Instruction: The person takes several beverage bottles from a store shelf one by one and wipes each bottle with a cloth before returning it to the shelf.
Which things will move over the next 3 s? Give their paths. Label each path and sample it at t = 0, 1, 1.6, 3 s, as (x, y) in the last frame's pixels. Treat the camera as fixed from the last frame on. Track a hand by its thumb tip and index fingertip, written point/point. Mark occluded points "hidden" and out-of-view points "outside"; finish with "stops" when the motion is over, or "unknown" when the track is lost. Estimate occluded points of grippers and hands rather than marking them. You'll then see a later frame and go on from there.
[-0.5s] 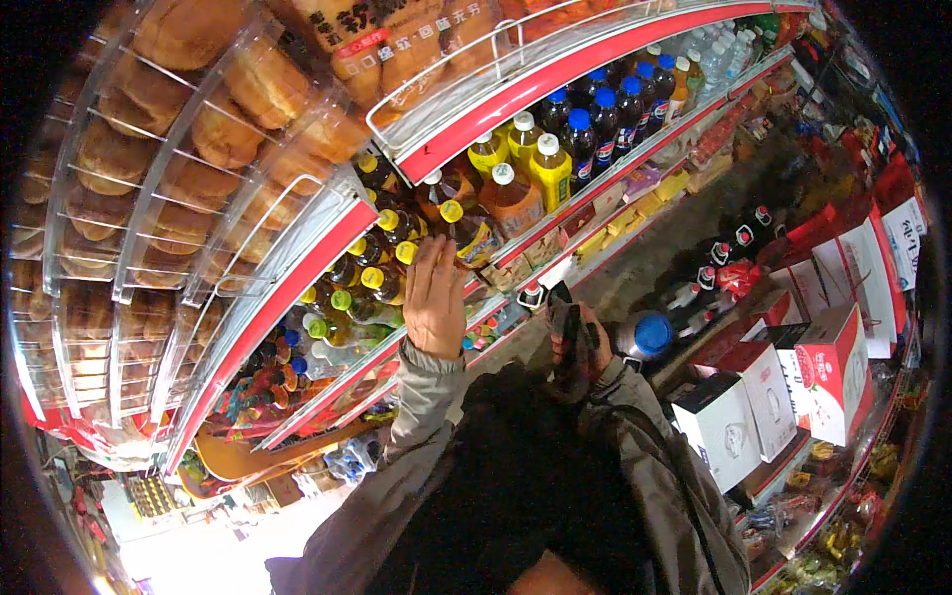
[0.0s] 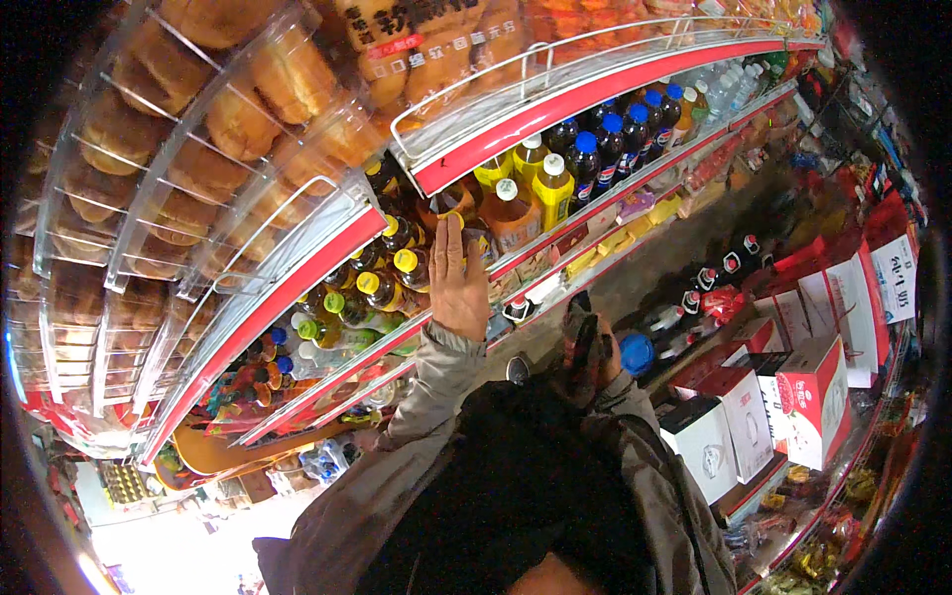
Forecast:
dark wiping cloth: (583, 345) (593, 279) (550, 276) (557, 268)
left hand: (479, 264)/(470, 241) (489, 248)/(478, 227) (465, 255)/(460, 271) (475, 252)/(462, 251)
right hand: (603, 318)/(573, 324) (604, 257)/(578, 272) (547, 246)/(529, 253) (556, 242)/(539, 247)

